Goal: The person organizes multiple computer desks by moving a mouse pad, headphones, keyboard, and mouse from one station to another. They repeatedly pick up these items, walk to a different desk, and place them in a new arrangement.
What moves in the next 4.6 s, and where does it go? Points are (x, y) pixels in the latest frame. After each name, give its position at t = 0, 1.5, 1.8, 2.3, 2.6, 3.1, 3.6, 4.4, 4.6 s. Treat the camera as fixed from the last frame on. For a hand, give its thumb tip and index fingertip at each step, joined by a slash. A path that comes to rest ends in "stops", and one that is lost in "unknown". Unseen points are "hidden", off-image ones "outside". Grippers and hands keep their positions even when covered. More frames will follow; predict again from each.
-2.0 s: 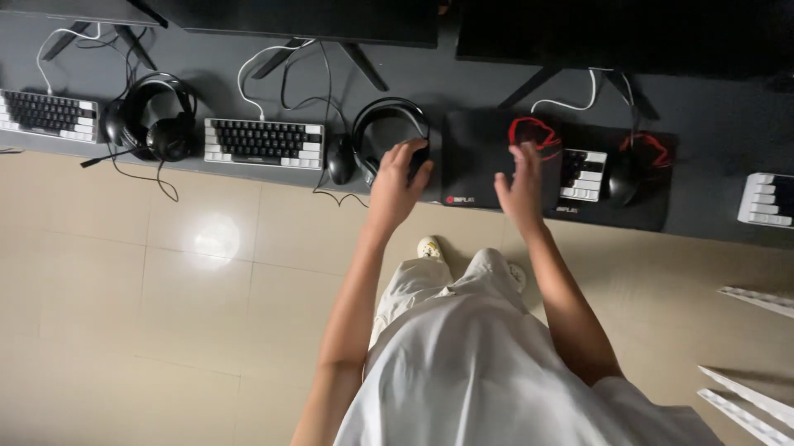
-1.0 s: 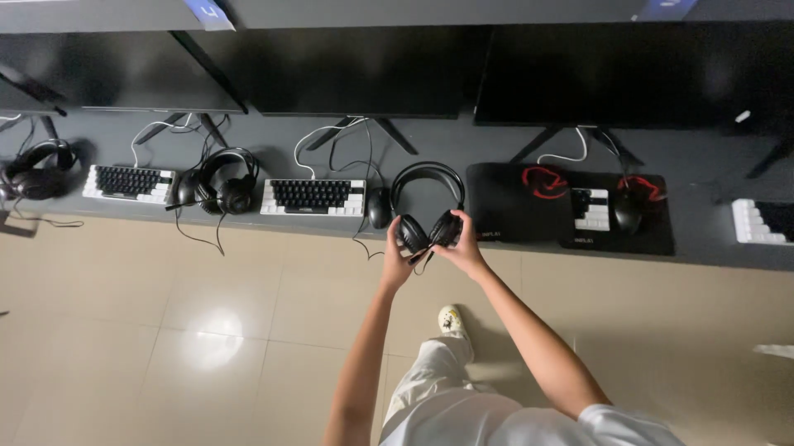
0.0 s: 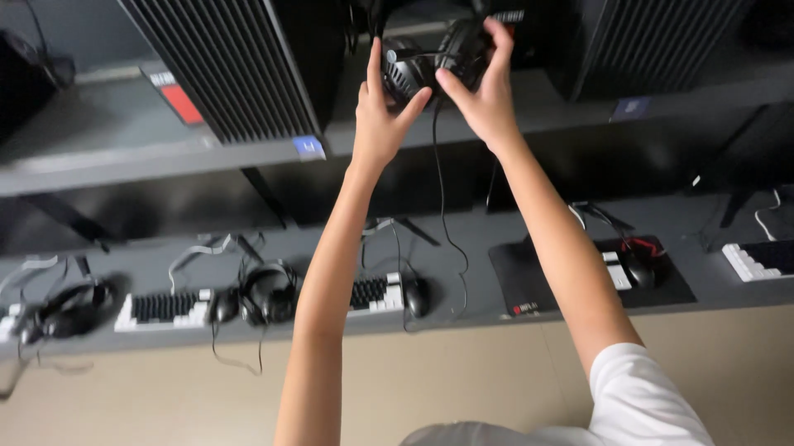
black and white keyboard: (370, 295) (370, 295) (370, 295) (347, 319) (346, 316) (349, 317) (346, 311) (334, 324) (334, 324)
black mouse pad with red logo: (527, 278) (527, 278) (527, 278) (527, 278) (527, 278) (527, 278) (527, 278) (538, 287) (511, 288)
left hand: (428, 98)/(371, 41) (376, 315)/(378, 308) (340, 354)/(331, 346) (331, 356)/(311, 346) (329, 355)/(312, 344) (327, 353)/(310, 339) (364, 338)/(361, 321) (443, 348)/(412, 309) (437, 346)/(406, 311)
right hand: (440, 77)/(486, 24) (423, 320)/(418, 312) (417, 347)/(420, 330) (411, 341)/(423, 332) (412, 336)/(426, 328) (408, 328)/(422, 326) (434, 343)/(436, 335) (527, 336)/(532, 342) (489, 332)/(488, 331)

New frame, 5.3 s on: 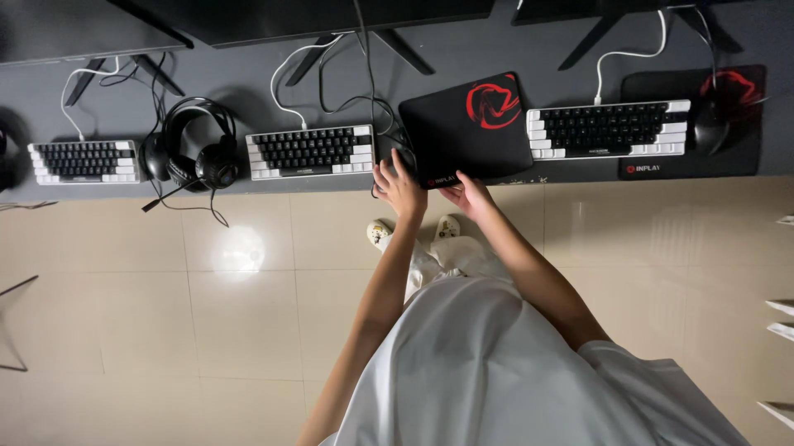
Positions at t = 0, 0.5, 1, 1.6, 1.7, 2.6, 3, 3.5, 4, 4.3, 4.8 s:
black wired mouse: (399, 159) (397, 155) (395, 148) (410, 137) (416, 136) (429, 130) (432, 133) (428, 139) stops
black mouse pad with red logo: (466, 129) (464, 130) (466, 127) (434, 139) stops
left hand: (418, 178)/(391, 150) (421, 169)/(395, 145) (410, 160)/(387, 132) (429, 151)/(409, 121) (437, 151)/(417, 120) (405, 176)/(395, 158) (390, 196)/(395, 180) (385, 175)/(381, 169) (387, 185)/(379, 181) (393, 186)/(386, 178) (398, 190)/(393, 180)
right hand: (457, 171)/(449, 173) (461, 167)/(452, 171) (458, 167)/(455, 165) (418, 180)/(410, 182) (422, 178)/(413, 183) (428, 154)/(422, 124) (430, 162)/(430, 128) (477, 169)/(478, 149) (462, 184)/(465, 169) (456, 187)/(454, 179) (457, 186)/(457, 177)

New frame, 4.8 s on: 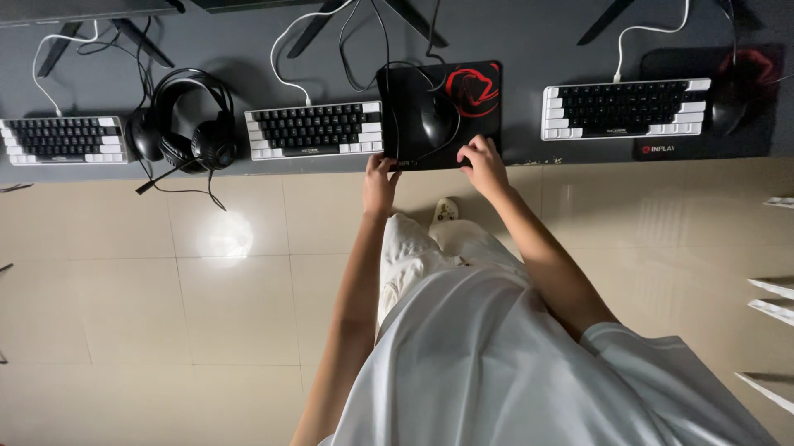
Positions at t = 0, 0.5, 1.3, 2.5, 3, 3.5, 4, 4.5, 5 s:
black and white keyboard: (314, 130) (314, 130) (314, 130) (322, 131) (323, 123) (344, 127) (346, 127) (341, 132) (321, 120)
black mouse pad with red logo: (440, 116) (450, 116) (444, 110) (448, 115) (457, 117) (455, 119) (452, 121) (450, 123) (411, 103)
left hand: (399, 172)/(394, 162) (406, 169)/(399, 167) (392, 159)/(390, 154) (368, 155)/(361, 99) (364, 154)/(357, 89) (383, 158)/(383, 96) (382, 158)/(382, 96) (399, 158)/(395, 115) (468, 189)/(475, 181)
right hand: (460, 169)/(461, 159) (463, 167)/(463, 164) (489, 145)/(506, 123) (396, 170)/(398, 155) (397, 171)/(408, 147) (430, 161)/(435, 148) (423, 168)/(434, 152) (410, 181)/(413, 168) (478, 211)/(487, 194)

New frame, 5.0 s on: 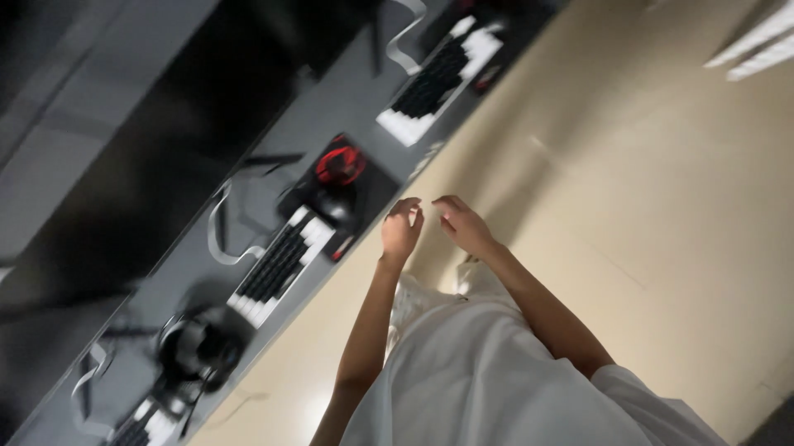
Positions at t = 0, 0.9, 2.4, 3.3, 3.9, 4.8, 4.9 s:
left hand: (421, 212)/(420, 202) outside outside outside outside outside outside
right hand: (441, 219)/(434, 203) outside outside outside outside outside outside

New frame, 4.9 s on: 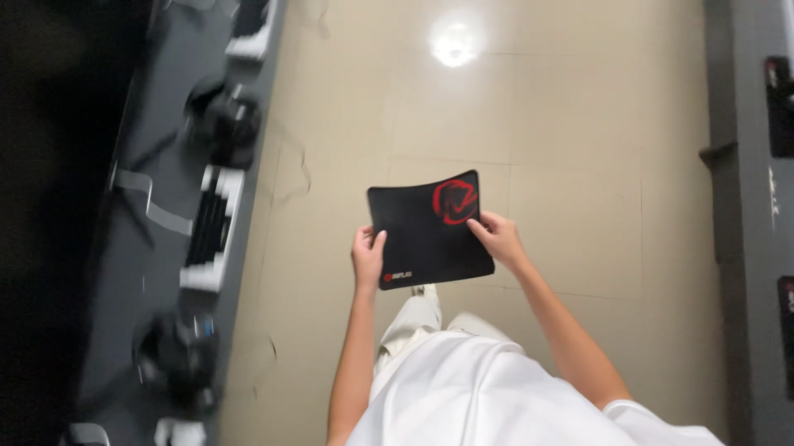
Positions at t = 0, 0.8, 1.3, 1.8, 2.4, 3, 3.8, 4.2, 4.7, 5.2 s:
black mouse pad with red logo: (429, 232) (544, 145) (569, 104) (609, 37) (628, 24) outside stops
black over-ear headphones with microphone: hidden (727, 78) (727, 78) (727, 78) (727, 78) (727, 78) (713, 86) outside outside outside
left hand: (382, 233)/(376, 229) (473, 153)/(468, 150) (493, 107)/(490, 104) (545, 40)/(545, 34) (571, 26)/(577, 21) (604, 109)/(623, 103) (629, 137)/(647, 106) (704, 77)/(740, 27) outside outside
right hand: (470, 221)/(472, 221) (556, 162)/(557, 167) (574, 129)/(578, 139) (604, 92)/(606, 100) (610, 98)/(614, 101) (692, 112)/(715, 108) (644, 138)/(682, 138) (707, 94)/(775, 95) outside outside

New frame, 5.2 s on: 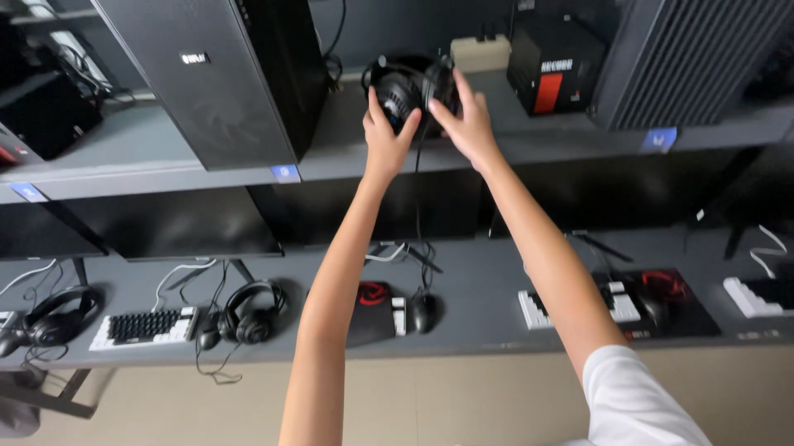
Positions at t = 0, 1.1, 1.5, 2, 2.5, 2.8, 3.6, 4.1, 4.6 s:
black mouse pad with red logo: (365, 313) (365, 313) (355, 331) (377, 355) (480, 337) (484, 335) (446, 325) (450, 312) (449, 319)
black wired mouse: (423, 311) (423, 311) (423, 311) (423, 311) (423, 311) (428, 310) (436, 319) (441, 328) (441, 328)
left hand: (418, 114)/(366, 85) (332, 310)/(331, 303) (333, 359)/(313, 343) (352, 363)/(350, 353) (450, 355)/(447, 345) (436, 351)/(444, 334) (455, 357)/(454, 326) (418, 351)/(418, 341) (378, 359)/(370, 316)
right hand: (432, 104)/(456, 66) (378, 310)/(377, 300) (400, 343)/(411, 332) (418, 370)/(424, 369) (513, 349)/(524, 355) (521, 354)/(530, 349) (480, 342)/(487, 329) (488, 342)/(490, 325) (409, 362)/(407, 354)

